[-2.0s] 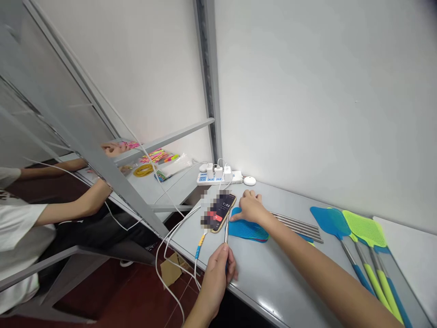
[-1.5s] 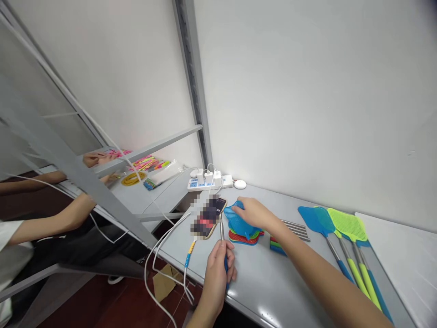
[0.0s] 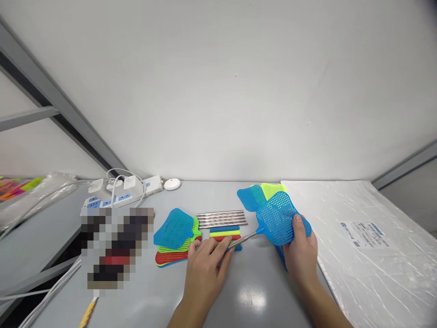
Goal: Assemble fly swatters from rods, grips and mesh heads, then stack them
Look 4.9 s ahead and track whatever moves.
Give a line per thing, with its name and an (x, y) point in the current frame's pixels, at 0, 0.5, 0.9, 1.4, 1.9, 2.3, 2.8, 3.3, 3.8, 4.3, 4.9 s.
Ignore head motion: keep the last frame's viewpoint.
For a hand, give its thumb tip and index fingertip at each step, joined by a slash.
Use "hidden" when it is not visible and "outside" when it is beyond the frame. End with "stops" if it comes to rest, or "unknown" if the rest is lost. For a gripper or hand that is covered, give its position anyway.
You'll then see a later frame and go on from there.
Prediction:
blue mesh swatter head: (281, 219) (281, 220) (279, 220) (277, 237) (299, 327) outside outside outside outside outside outside
telescopic metal rod with blue grip: (227, 247) (227, 250) (229, 255) (238, 297) outside outside outside outside outside outside outside
left hand: (229, 250)/(232, 239) (229, 254)/(232, 241) (233, 260)/(237, 246) (254, 287)/(262, 285) outside outside outside outside outside outside outside
right hand: (296, 216)/(287, 213) (270, 226)/(269, 221) (261, 230)/(267, 240) (256, 256)/(263, 266) outside outside outside outside outside outside outside

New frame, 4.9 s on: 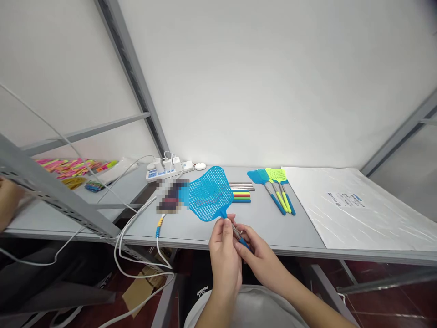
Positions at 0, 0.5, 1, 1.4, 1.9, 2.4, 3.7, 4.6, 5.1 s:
blue mesh swatter head: (208, 194) (203, 211) (216, 217) (221, 213) (213, 215) (203, 211) (200, 224) (203, 221) (198, 215)
telescopic metal rod with blue grip: (242, 241) (251, 235) (266, 236) (266, 235) (259, 235) (255, 235) (253, 230) (258, 235) (248, 229)
left hand: (230, 222)/(234, 219) (215, 216)/(219, 207) (238, 224)/(245, 221) (240, 222)/(246, 220) (239, 224)/(241, 220) (220, 216)/(227, 215) (219, 217)/(233, 214) (225, 221)/(242, 222) (224, 217)/(239, 217)
right hand: (240, 239)/(232, 225) (249, 240)/(240, 233) (260, 238)/(256, 239) (255, 232)/(253, 247) (248, 229)/(249, 245) (247, 236)/(244, 228) (262, 234)/(263, 240) (262, 232)/(266, 248) (252, 231)/(255, 243)

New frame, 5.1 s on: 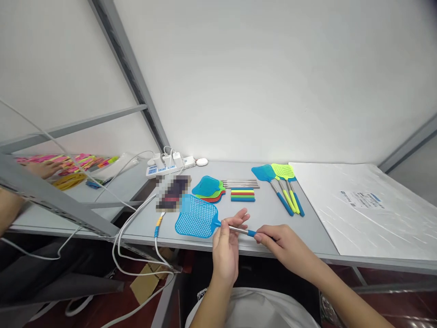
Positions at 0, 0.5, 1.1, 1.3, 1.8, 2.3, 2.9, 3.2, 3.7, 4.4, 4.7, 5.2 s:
blue mesh swatter head: (197, 217) (203, 197) (207, 210) (203, 214) (199, 220) (161, 218) (127, 204) (142, 194) (132, 179) (152, 180) (166, 184) (176, 194)
telescopic metal rod with blue grip: (253, 234) (265, 208) (265, 227) (267, 237) (271, 239) (260, 235) (249, 224) (253, 217) (252, 205) (275, 204) (281, 201) (318, 212)
left hand: (226, 220)/(243, 220) (234, 197)/(248, 197) (219, 215)/(234, 206) (222, 222)/(234, 214) (236, 227)/(247, 222) (195, 220)/(206, 222) (193, 208)/(207, 214) (236, 205)/(249, 211) (239, 194)/(254, 197) (254, 193)/(265, 192) (248, 190)/(258, 190) (246, 198)/(258, 195)
right hand: (257, 237)/(260, 248) (268, 213)/(266, 211) (257, 228)/(257, 234) (255, 236)/(257, 242) (250, 236)/(249, 238) (261, 239)/(272, 243) (276, 230)/(287, 235) (282, 226)/(291, 230) (309, 216)/(315, 218) (314, 208)/(313, 206) (313, 222)/(306, 219) (323, 202)/(311, 210)

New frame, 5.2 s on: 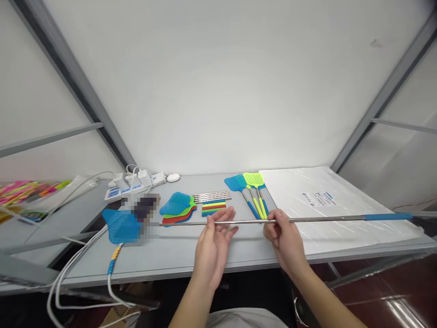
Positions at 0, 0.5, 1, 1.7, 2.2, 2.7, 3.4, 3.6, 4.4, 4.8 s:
blue mesh swatter head: (123, 225) (122, 252) (141, 244) (119, 248) (108, 249) (190, 231) (200, 188) (206, 177) (223, 169) (243, 170)
telescopic metal rod with blue grip: (273, 221) (281, 223) (279, 218) (258, 219) (244, 220) (247, 219) (247, 210) (248, 198) (248, 202) (259, 201)
left hand: (208, 216)/(221, 211) (133, 249)/(153, 235) (158, 241)/(170, 228) (134, 243)/(146, 232) (131, 242)/(144, 228) (204, 228)/(219, 217) (210, 191)/(219, 192) (216, 179)/(222, 182) (228, 175)/(237, 181) (248, 191)/(248, 188)
right hand: (277, 210)/(270, 219) (299, 208)/(294, 217) (254, 218)/(251, 221) (282, 208)/(275, 210) (302, 201)/(292, 203) (251, 213)/(238, 215) (237, 201)/(232, 201) (242, 198)/(235, 195) (254, 217)/(252, 210) (261, 207)/(262, 204)

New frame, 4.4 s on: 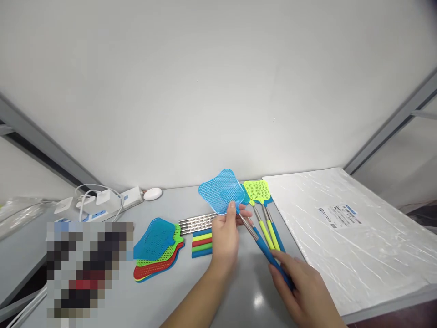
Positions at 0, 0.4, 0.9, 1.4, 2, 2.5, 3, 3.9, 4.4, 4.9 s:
blue mesh swatter head: (222, 191) (248, 186) (246, 190) stops
telescopic metal rod with blue grip: (264, 248) (273, 230) (267, 231) stops
lime green fly swatter: (267, 217) (267, 217) (267, 217) (267, 217) (267, 217) (267, 217) (267, 217) (272, 218) (282, 219) (292, 233)
left hand: (231, 203)/(242, 208) (259, 221)/(256, 212) (259, 237)/(257, 219) (261, 235)/(260, 218) (259, 235)/(260, 218) (262, 238)/(261, 221) (277, 264)/(262, 222) (273, 263)/(262, 223) (274, 261)/(264, 224) (276, 261)/(272, 230)
right hand: (274, 272)/(268, 257) (276, 241)/(276, 233) (270, 239)/(271, 230) (270, 241)/(268, 230) (269, 241)/(268, 231) (279, 233)/(275, 228) (280, 232)/(277, 228) (269, 211)/(271, 213) (280, 211)/(281, 217) (292, 224)/(295, 234)

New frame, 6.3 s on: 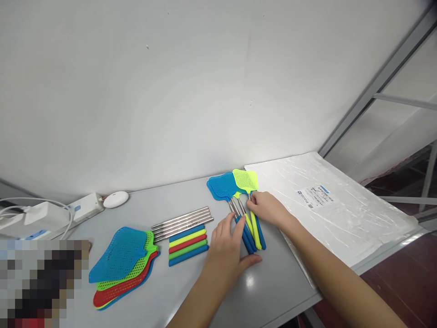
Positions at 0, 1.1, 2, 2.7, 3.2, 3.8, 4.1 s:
left hand: (258, 257)/(246, 219) (261, 258)/(246, 218) (262, 262)/(244, 232) (263, 257)/(246, 243) stops
right hand: (250, 201)/(254, 207) (246, 199)/(252, 204) (234, 199)/(240, 206) (237, 199)/(242, 204) (242, 197)/(247, 201) (249, 206)/(256, 211) (250, 206)/(254, 210)

